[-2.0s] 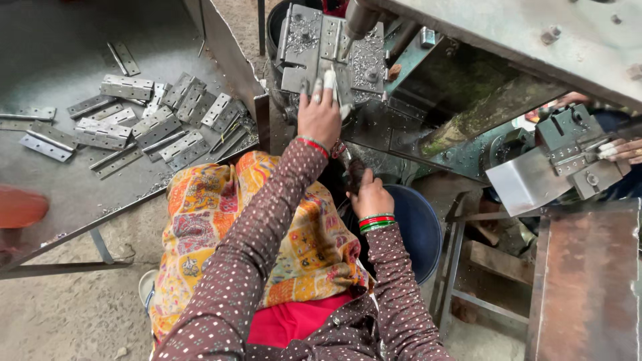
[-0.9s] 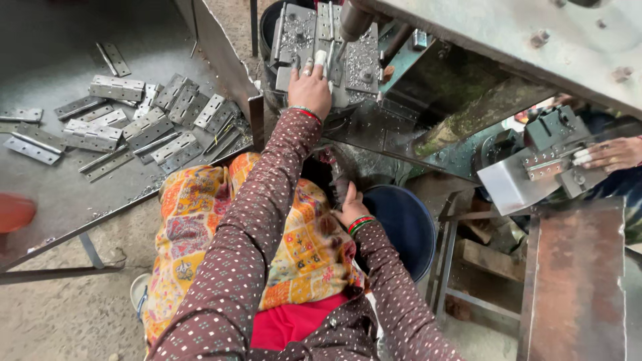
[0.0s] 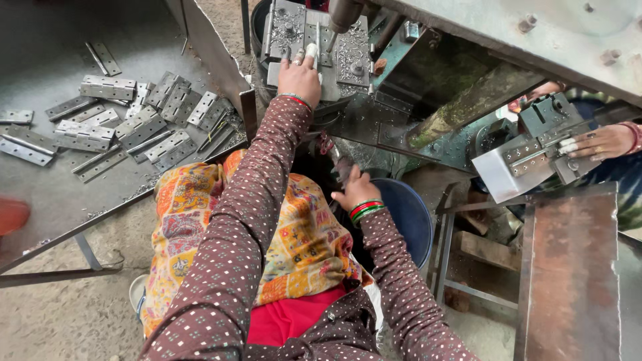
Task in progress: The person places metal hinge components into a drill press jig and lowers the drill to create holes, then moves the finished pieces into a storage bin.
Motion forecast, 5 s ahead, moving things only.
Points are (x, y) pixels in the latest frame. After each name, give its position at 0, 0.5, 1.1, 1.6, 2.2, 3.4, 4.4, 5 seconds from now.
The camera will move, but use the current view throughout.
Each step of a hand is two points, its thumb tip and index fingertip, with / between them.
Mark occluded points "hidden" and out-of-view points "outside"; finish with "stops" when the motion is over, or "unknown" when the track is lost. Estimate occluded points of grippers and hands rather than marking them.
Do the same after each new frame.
steel hinge: (318, 42) (322, 45) (324, 41) (323, 25) (319, 63) (309, 70) (320, 60) (326, 52)
left hand: (314, 77)/(312, 78) (317, 78)/(315, 79) (317, 70)/(315, 72) (317, 63)/(315, 65) (317, 92)/(311, 80) (319, 80)/(314, 72) (320, 80)/(316, 76) (326, 74)/(321, 75)
right hand: (333, 197)/(357, 166) (339, 190)/(364, 161) (339, 196)/(362, 167) (339, 194)/(360, 165) (339, 185)/(360, 168) (340, 186)/(361, 165) (333, 205)/(353, 174) (334, 209)/(356, 175)

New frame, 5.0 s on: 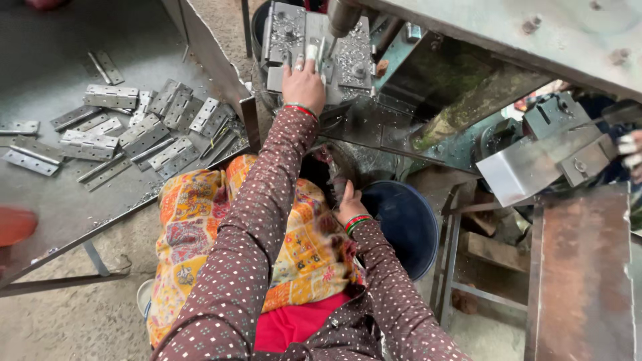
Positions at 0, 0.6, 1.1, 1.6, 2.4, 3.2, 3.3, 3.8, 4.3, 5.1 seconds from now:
cloth-wrapped drill press lever: (339, 186) (345, 177) (339, 181) (338, 180) (344, 180) (340, 177) (340, 177) (341, 174) (343, 172) (335, 189)
steel hinge: (320, 54) (317, 46) (318, 39) (318, 28) (312, 36) stops
steel hinge: (143, 135) (143, 135) (143, 135) (143, 135) (143, 135) (124, 142) (116, 121) (300, 77) (312, 82) (309, 70)
left hand: (320, 77)/(316, 77) (312, 75)/(310, 76) (310, 76)/(308, 77) (316, 67)/(314, 67) (123, 148)/(120, 137) (124, 143)/(128, 138) (127, 129)/(133, 122) (306, 103)/(304, 91) (315, 108)/(306, 106) (307, 96)/(305, 93)
right hand: (332, 211)/(354, 177) (335, 200)/(357, 168) (332, 209)/(353, 175) (333, 205)/(354, 172) (336, 199)/(356, 179) (334, 196)/(353, 174) (333, 195)/(352, 175) (335, 194)/(355, 173) (337, 194)/(356, 173) (327, 214)/(349, 181)

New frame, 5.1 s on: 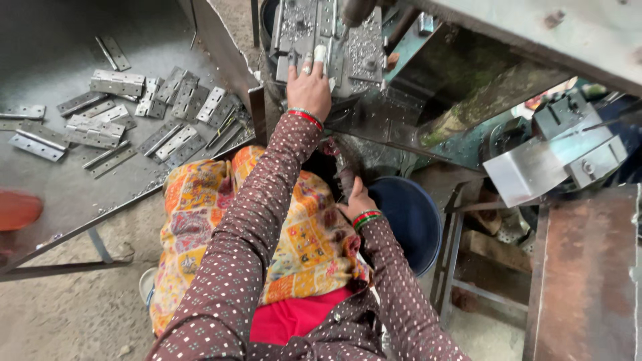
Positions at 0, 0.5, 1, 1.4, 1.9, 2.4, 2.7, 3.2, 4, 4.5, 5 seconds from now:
cloth-wrapped drill press lever: (347, 179) (348, 176) (347, 181) (350, 170) (352, 164) (351, 165) (354, 163) (353, 163) (351, 171) stops
steel hinge: (327, 56) (334, 39) (333, 37) (330, 23) (327, 43) (330, 83) (327, 60) (326, 82) (329, 48) (327, 39) (330, 24)
left hand: (324, 82)/(322, 80) (329, 75)/(326, 74) (325, 66)/(323, 68) (324, 58)/(322, 60) (323, 76)/(320, 73) (322, 92)/(322, 83) (338, 59)/(333, 55) (326, 110)/(318, 96) (325, 71)/(322, 70) stops
right hand: (338, 204)/(362, 171) (339, 203)/(364, 170) (339, 202)/(362, 169) (340, 197)/(364, 169) (345, 187)/(366, 163) (344, 187)/(364, 166) (346, 186)/(366, 169) (346, 186)/(367, 161) (342, 197)/(365, 168) (339, 199)/(362, 167) (339, 200)/(362, 168)

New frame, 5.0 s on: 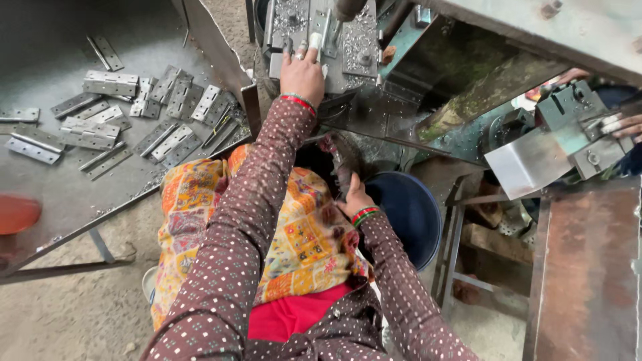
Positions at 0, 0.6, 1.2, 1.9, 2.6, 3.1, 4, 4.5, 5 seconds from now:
steel hinge: (89, 133) (89, 133) (85, 154) (79, 150) (315, 87) (316, 76) (316, 68) (322, 60) (318, 54)
left hand: (317, 73)/(316, 76) (319, 92)/(319, 91) (105, 158)/(76, 145) (96, 147)/(95, 139) (325, 108)/(324, 91) (318, 97)/(315, 96) (316, 91)/(313, 90) (320, 83)/(317, 82) (317, 77)/(314, 78)
right hand: (335, 205)/(358, 173) (340, 205)/(359, 175) (343, 198)/(364, 177) (343, 193)/(365, 172) (340, 193)/(362, 171) (341, 194)/(363, 171) (335, 205)/(359, 179) stops

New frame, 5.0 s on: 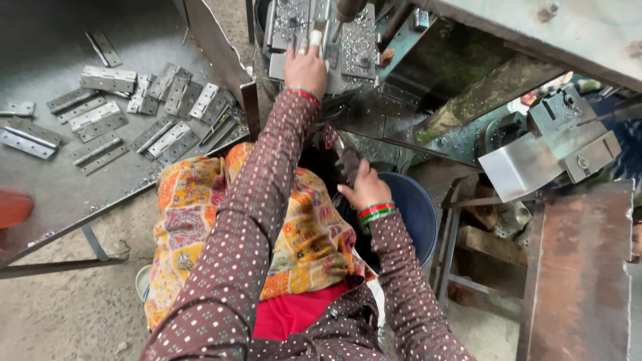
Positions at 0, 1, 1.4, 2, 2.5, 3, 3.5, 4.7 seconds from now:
cloth-wrapped drill press lever: (351, 163) (345, 171) (338, 176) (345, 164) (347, 162) (347, 160) (350, 161) (350, 169)
steel hinge: (324, 38) (324, 28) (322, 16) (318, 78) (326, 42) (302, 65) (322, 49) (331, 32)
left hand: (320, 64)/(317, 65) (315, 63)/(312, 64) (313, 52)/(313, 55) (311, 105)/(310, 99) (323, 56)/(320, 46) (303, 88)/(289, 74) (321, 71)/(316, 69) (323, 58)/(322, 59)
right hand: (340, 193)/(365, 164) (335, 197)/(359, 165) (332, 200)/(353, 169) (337, 186)/(359, 167) (339, 183)/(360, 168) (341, 182)/(361, 162) (342, 185)/(364, 159) (339, 195)/(364, 171)

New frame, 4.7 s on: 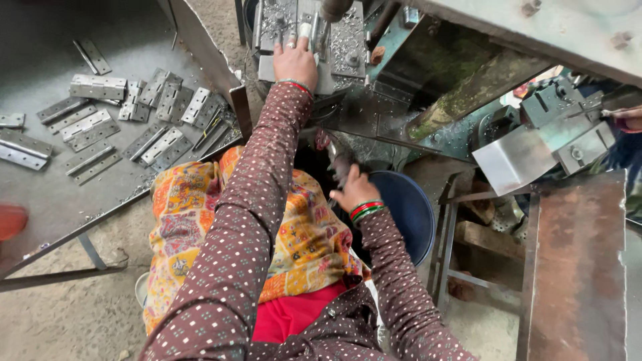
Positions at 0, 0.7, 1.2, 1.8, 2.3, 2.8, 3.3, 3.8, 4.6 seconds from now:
steel hinge: (314, 33) (304, 21) (293, 26) (293, 26) (293, 26) (293, 26) (293, 26) hidden hidden
steel hinge: (23, 149) (23, 149) (23, 149) (15, 169) (33, 165) (72, 170) (76, 164) (90, 159) (220, 83)
left hand: (308, 60)/(307, 61) (305, 64)/(303, 65) (175, 134)/(163, 120) (70, 168)/(51, 164) (68, 163)/(40, 164) (44, 172)/(44, 173) (63, 170)/(53, 167) (95, 162)/(78, 153) (233, 113)/(236, 96)
right hand: (333, 194)/(356, 169) (331, 202)/(351, 170) (335, 187)/(356, 165) (340, 186)/(361, 165) stops

